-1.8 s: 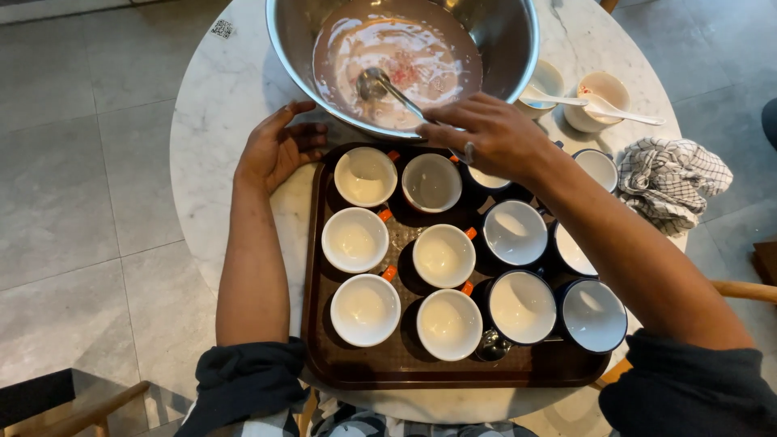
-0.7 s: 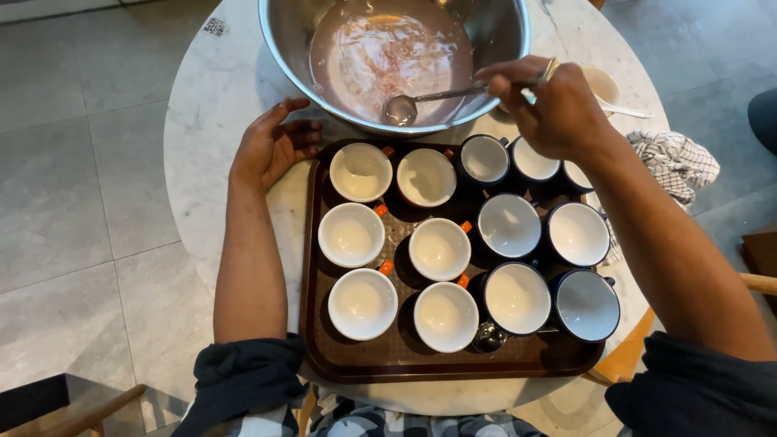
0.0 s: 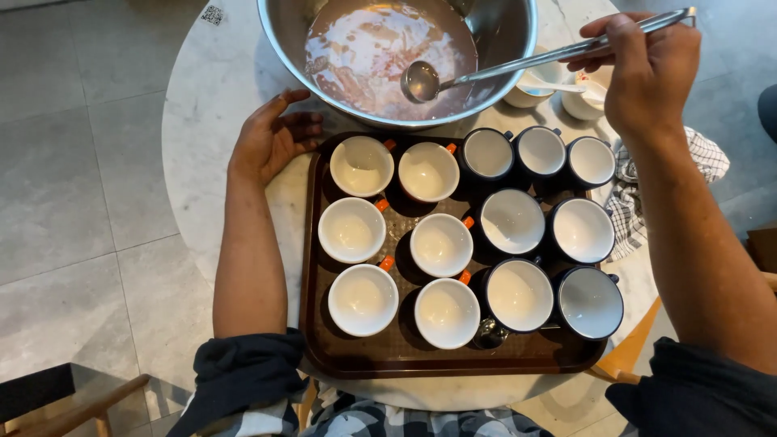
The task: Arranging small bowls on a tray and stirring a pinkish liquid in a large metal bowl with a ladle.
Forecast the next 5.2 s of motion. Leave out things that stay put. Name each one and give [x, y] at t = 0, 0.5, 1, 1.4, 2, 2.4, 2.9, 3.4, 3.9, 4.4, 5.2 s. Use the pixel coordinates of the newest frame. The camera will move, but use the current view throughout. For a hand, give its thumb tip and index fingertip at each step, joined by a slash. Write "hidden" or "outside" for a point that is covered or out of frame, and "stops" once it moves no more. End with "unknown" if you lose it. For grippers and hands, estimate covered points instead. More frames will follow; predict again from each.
long-handled metal ladle: [528, 63] [521, 68] [483, 82] [495, 85] [407, 76] [408, 34] [466, 97] [491, 82] [512, 63] [505, 83] [480, 104]
right hand: [614, 15]/[581, 33] [573, 63]/[552, 57] [515, 140]/[497, 132] [521, 130]/[513, 118] [430, 108]/[416, 95] [431, 75]/[412, 54] [499, 116]/[475, 94] [553, 45]/[528, 60] [581, 53]/[557, 49] [535, 129]/[528, 107] [509, 152]/[500, 135]

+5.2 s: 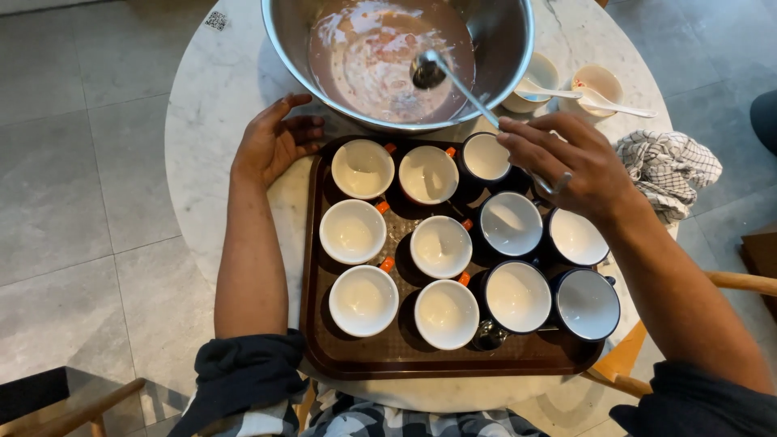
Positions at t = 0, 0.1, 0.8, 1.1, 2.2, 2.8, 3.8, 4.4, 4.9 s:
long-handled metal ladle: [481, 108] [468, 118] [405, 44] [435, 53] [505, 76] [515, 71] [477, 97] [433, 85] [428, 48]
right hand: [509, 155]/[500, 138] [494, 152]/[487, 140] [434, 78]/[404, 69] [459, 90]/[439, 74] [586, 31]/[554, 47] [573, 64]/[555, 58] [511, 176]/[500, 156] [456, 114]/[444, 104] [449, 88]/[429, 65]

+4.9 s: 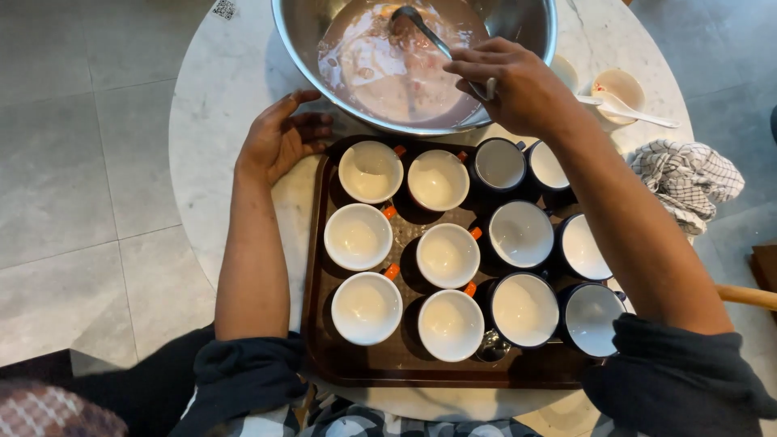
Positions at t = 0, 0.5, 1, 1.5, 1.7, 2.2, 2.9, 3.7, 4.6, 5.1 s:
long-handled metal ladle: [443, 49] [488, 94] [515, 79] [559, 44] [554, 45] [543, 54] [542, 57] [520, 71] [463, 67] [453, 65]
right hand: [463, 91]/[444, 67] [530, 95]/[515, 87] [588, 36]/[563, 56] [655, 17]/[614, 29] [635, 40]/[605, 38] [582, 108]/[577, 86] [560, 119]/[561, 107] [579, 56]/[564, 59] [537, 90]/[538, 93] [612, 65]/[618, 64]

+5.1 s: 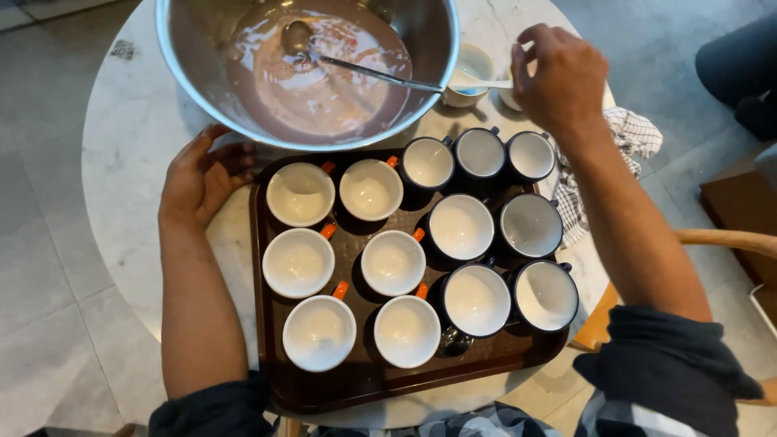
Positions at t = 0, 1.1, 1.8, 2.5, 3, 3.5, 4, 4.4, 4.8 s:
white ceramic soup spoon: [481, 84] [481, 70] outside outside outside outside outside [385, 17] outside
right hand: [511, 52]/[518, 49] [506, 59]/[495, 68] outside outside outside outside [426, 20]/[418, 20] [433, 28]/[424, 25] outside

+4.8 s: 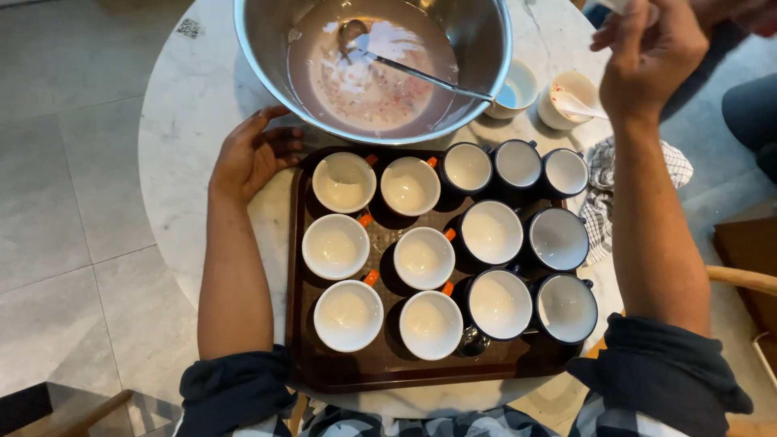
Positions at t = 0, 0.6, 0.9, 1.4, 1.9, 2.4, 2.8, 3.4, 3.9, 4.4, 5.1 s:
white ceramic soup spoon: [625, 6] [536, 76] [518, 81] [521, 91] [551, 69] [585, 28] [502, 38] [483, 46] [484, 31] [490, 30] [492, 31]
right hand: outside [551, 84]/[553, 76] [526, 90]/[528, 85] [542, 81]/[535, 87] [595, 70]/[582, 72] [621, 33]/[616, 49] [542, 33]/[528, 35] [502, 57]/[498, 48] [500, 66]/[506, 56] [515, 59]/[517, 48] [516, 61]/[520, 54]

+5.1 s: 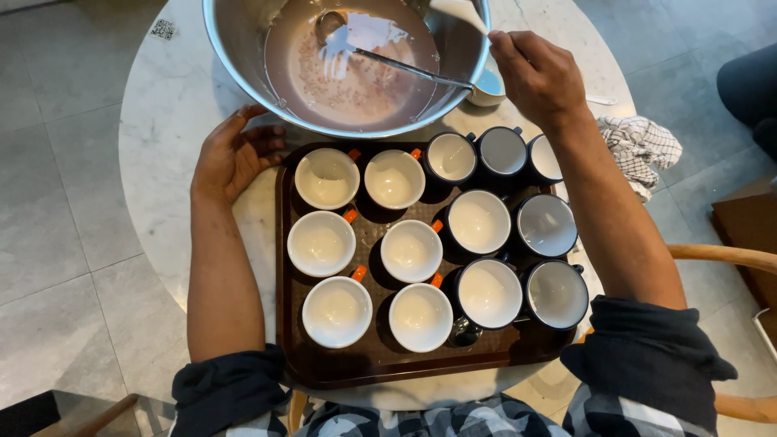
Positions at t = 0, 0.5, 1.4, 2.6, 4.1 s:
white ceramic soup spoon: [467, 15] [463, 23] [464, 21] [540, 48] hidden
right hand: [495, 45]/[497, 37] [492, 49]/[495, 38] [494, 48]/[495, 38] [575, 39]/[559, 52] [454, 89]/[465, 60]

